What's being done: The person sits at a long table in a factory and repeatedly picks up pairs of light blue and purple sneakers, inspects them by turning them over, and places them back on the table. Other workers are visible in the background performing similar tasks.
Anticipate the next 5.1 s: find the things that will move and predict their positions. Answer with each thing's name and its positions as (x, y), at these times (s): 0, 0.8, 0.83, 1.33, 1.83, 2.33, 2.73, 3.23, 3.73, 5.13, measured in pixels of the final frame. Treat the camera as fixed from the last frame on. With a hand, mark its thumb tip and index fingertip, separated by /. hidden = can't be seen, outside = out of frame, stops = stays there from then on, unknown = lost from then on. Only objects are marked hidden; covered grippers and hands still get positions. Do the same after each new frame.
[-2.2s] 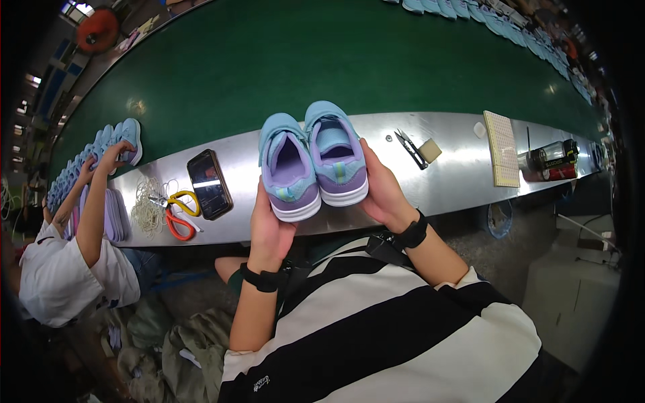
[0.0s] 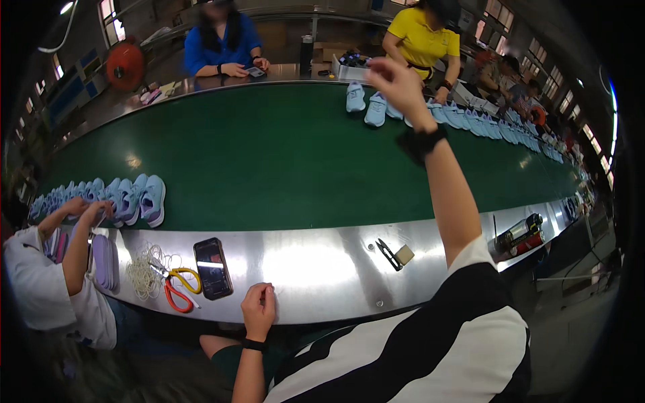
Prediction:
pair of light blue and purple sneakers: (142, 200) (151, 195) (152, 194) (223, 214) (321, 281) (319, 273) (319, 280) (305, 269) (365, 106) (365, 106)
left hand: (268, 288)/(270, 287) (172, 217)/(155, 205) (173, 217)/(155, 206) (234, 247)/(222, 228) (296, 307)/(282, 287) (279, 309)/(263, 280) (288, 300)/(269, 273) (264, 272)/(284, 265) (272, 287)/(271, 266) (269, 290)/(272, 285)
right hand: (367, 81)/(372, 71) (343, 327)/(331, 296) (343, 328)/(331, 297) (335, 315)/(339, 275) (348, 297)/(351, 272) (346, 294)/(340, 267) (341, 295)/(350, 258) (349, 256)/(321, 258) (350, 272)/(350, 251) (340, 156)/(343, 144)

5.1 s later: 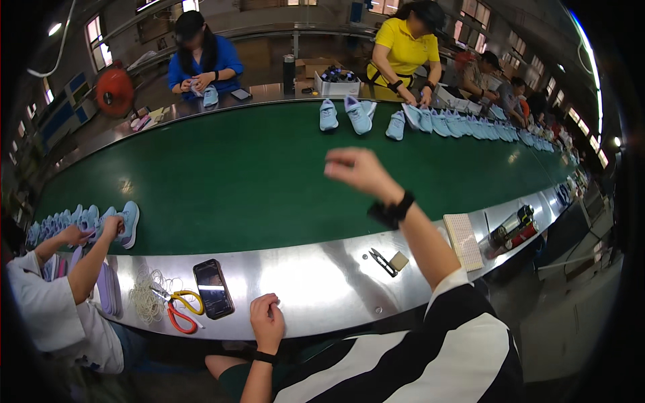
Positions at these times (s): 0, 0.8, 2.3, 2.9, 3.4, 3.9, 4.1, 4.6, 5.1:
left hand: (273, 305)/(276, 301) (283, 302)/(283, 296) (274, 301)/(274, 294) (267, 293)/(268, 289) (268, 291)/(268, 288) (273, 296)/(273, 294) (274, 298)/(274, 294) (169, 241)/(162, 230) (178, 225)/(166, 216)
right hand: (331, 171)/(333, 160) (335, 325)/(333, 297) (367, 334)/(345, 307) (354, 322)/(340, 304) (355, 321)/(341, 303) (363, 324)/(345, 306) (362, 324)/(344, 305) (366, 333)/(344, 314) (370, 335)/(351, 315)

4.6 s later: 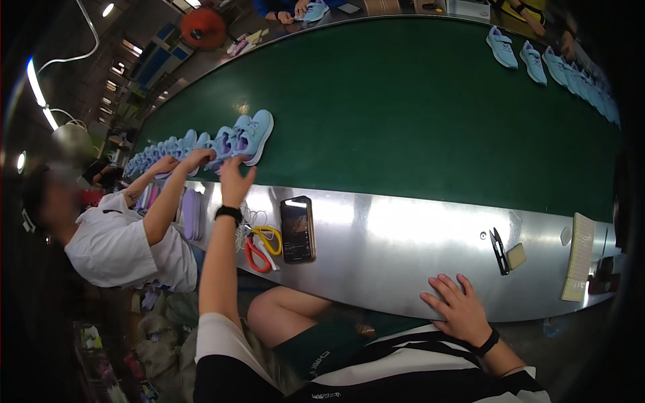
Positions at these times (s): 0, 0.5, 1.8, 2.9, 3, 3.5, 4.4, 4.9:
pair of light blue and purple sneakers: (248, 138) (259, 134) (403, 239) (411, 235) (412, 237) (427, 243) (517, 51) (517, 51)
left hand: (255, 167)/(248, 156) (269, 149)/(256, 139) (365, 286)/(354, 254) (354, 255)/(353, 239) (358, 257)/(362, 243) (366, 259)/(371, 254) (328, 218)/(326, 204) (259, 148)/(247, 137)
right hand: (438, 323)/(426, 295) (440, 326)/(432, 297) (440, 287)/(457, 248) (448, 259)/(463, 227) (443, 267)/(443, 242) (443, 276)/(452, 266) (446, 289)/(444, 251) (429, 322)/(427, 289)

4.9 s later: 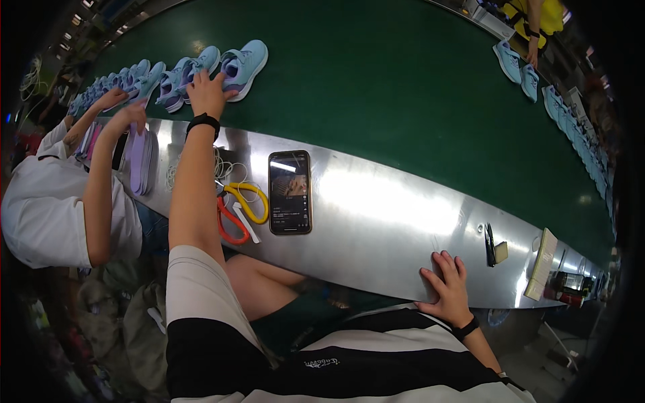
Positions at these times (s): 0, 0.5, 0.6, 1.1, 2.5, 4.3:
pair of light blue and purple sneakers: (228, 72) (225, 69) (246, 68) (428, 247) (418, 233) (499, 57)
left hand: (232, 92)/(220, 76) (234, 88)/(223, 73) (256, 100)/(242, 80) (388, 272)/(377, 242) (363, 231)/(380, 221) (356, 244)/(362, 241)
right hand: (419, 304)/(422, 272) (415, 304)/(420, 271) (413, 304)/(421, 268) (436, 277)/(455, 243) (468, 233)/(437, 222) (546, 12)/(555, 25)

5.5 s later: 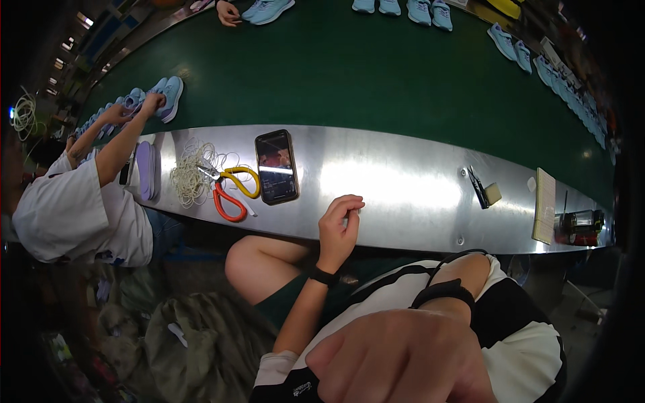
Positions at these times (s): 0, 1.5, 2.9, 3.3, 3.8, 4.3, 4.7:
right hand: outside outside/(420, 396) (384, 122)/(378, 122) (379, 126)/(374, 125) (373, 130)/(370, 130) stops

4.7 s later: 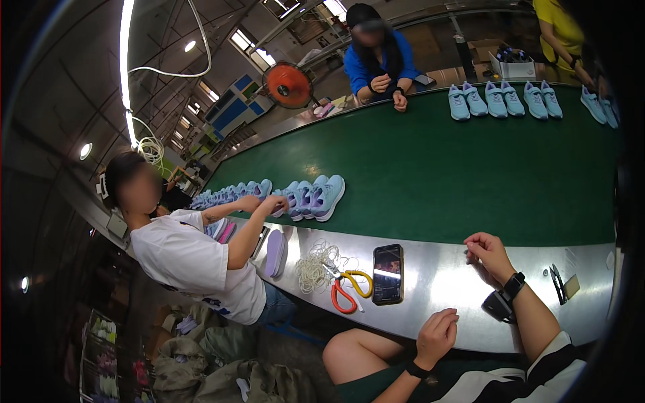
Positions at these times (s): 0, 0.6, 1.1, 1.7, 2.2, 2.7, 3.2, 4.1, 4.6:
left hand: (451, 320)/(455, 317) (451, 320)/(455, 318) (451, 320)/(454, 318) (451, 321)/(455, 318) (449, 322)/(454, 319) (446, 322)/(454, 320) (444, 322)/(450, 320) (367, 253)/(364, 244) (326, 217)/(314, 193)

